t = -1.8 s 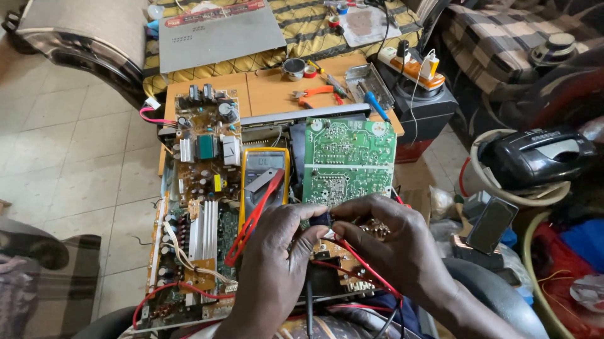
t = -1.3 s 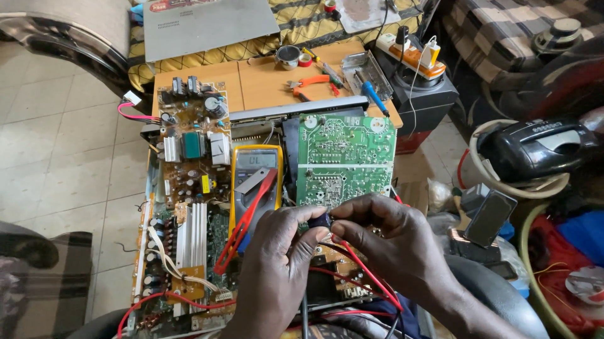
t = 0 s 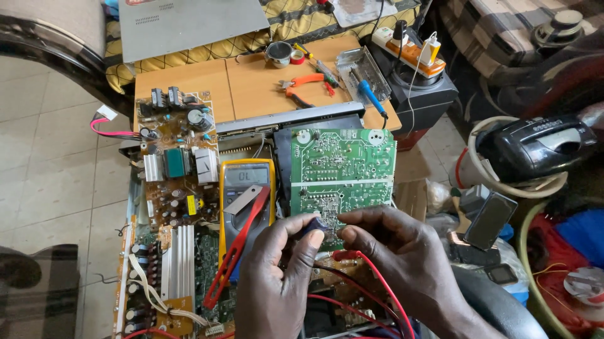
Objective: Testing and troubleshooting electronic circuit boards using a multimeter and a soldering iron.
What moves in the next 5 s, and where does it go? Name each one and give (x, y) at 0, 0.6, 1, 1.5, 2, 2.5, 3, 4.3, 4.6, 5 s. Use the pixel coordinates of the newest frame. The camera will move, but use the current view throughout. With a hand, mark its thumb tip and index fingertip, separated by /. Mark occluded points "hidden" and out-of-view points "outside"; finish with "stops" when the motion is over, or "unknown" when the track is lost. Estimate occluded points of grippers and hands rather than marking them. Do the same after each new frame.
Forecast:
small dark blue capacitor: (312, 227) (311, 223) (319, 248) (324, 256) (307, 213) (354, 147) (390, 132) (394, 140) stops
blue-handled soldering iron: (367, 91) (367, 91) (367, 91) (366, 84) (433, 85) (450, 172) (451, 182) (458, 178) (479, 171) (466, 175)
left hand: (317, 234)/(316, 217) (313, 229)/(311, 212) (325, 253)/(316, 239) (334, 259)/(318, 251) (310, 219)/(303, 211) (359, 158)/(353, 139) (397, 142)/(387, 127) (399, 150)/(395, 133) (398, 150)/(393, 135) (395, 152)/(392, 137)
right hand: (346, 234)/(341, 219) (436, 141)/(425, 142) (385, 109)/(394, 116) (379, 102)/(378, 113) (439, 130)/(430, 124) (458, 203)/(455, 192) (452, 202)/(449, 194) (465, 195)/(451, 194) (478, 190)/(472, 192) (467, 195)/(465, 193)

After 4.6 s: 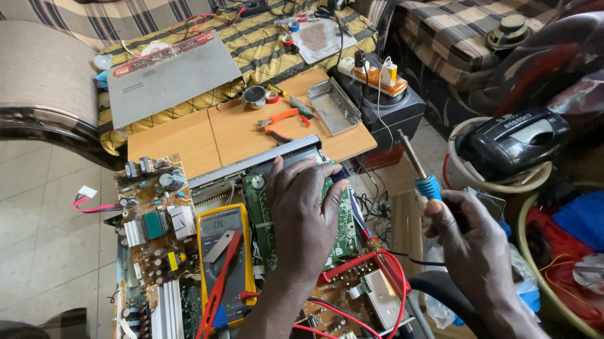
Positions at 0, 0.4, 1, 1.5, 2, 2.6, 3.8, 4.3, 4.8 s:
blue-handled soldering iron: (428, 187) (419, 193) (403, 206) (400, 208) (400, 207) (404, 205) (400, 208) (400, 209) (419, 198)
left hand: (346, 182)/(339, 170) (345, 184)/(338, 172) (339, 178)/(336, 167) (341, 180)/(338, 167) (344, 182)/(339, 169) (345, 184)/(338, 172) (342, 180)/(338, 168) (336, 180)/(337, 174) (327, 183)/(338, 178)
right hand: (432, 205)/(431, 206) (424, 212)/(425, 208) (409, 222)/(407, 215) (406, 223)/(406, 219) (407, 222)/(407, 220) (409, 219)/(408, 221) (406, 222)/(406, 221) (406, 224)/(409, 220) (418, 213)/(422, 213)

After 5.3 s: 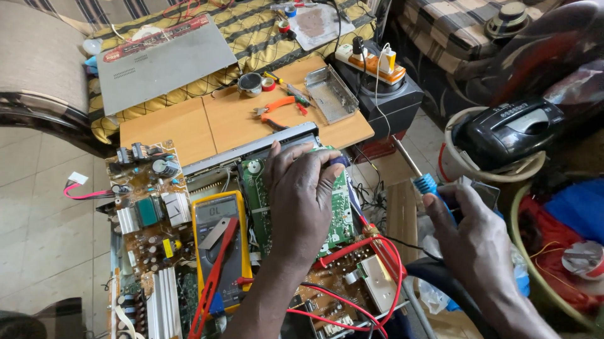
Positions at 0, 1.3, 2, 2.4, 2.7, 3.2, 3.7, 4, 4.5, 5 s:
small dark blue capacitor: (338, 162) (361, 180) (387, 214) (381, 203) (382, 203) (375, 193) (370, 190) (370, 191) (280, 151) (119, 153)
blue-handled soldering iron: (426, 185) (435, 185) (415, 193) (435, 182) (424, 188) (420, 188) (415, 190) (415, 189) (417, 185) (409, 183)
left hand: (342, 168)/(337, 156) (365, 191)/(359, 168) (384, 221)/(389, 202) (383, 214)/(382, 194) (384, 212)/(381, 193) (369, 200)/(367, 194) (361, 194)/(363, 191) (365, 196)/(363, 192) (280, 166)/(270, 161) (106, 160)/(115, 162)
right hand: (428, 200)/(433, 203) (414, 201)/(415, 215) (399, 215)/(395, 217) (417, 205)/(410, 205) (405, 208)/(399, 207) (408, 202)/(399, 205) (405, 206)/(397, 206) (404, 206)/(396, 210) (420, 221)/(405, 207) (410, 216)/(406, 203)

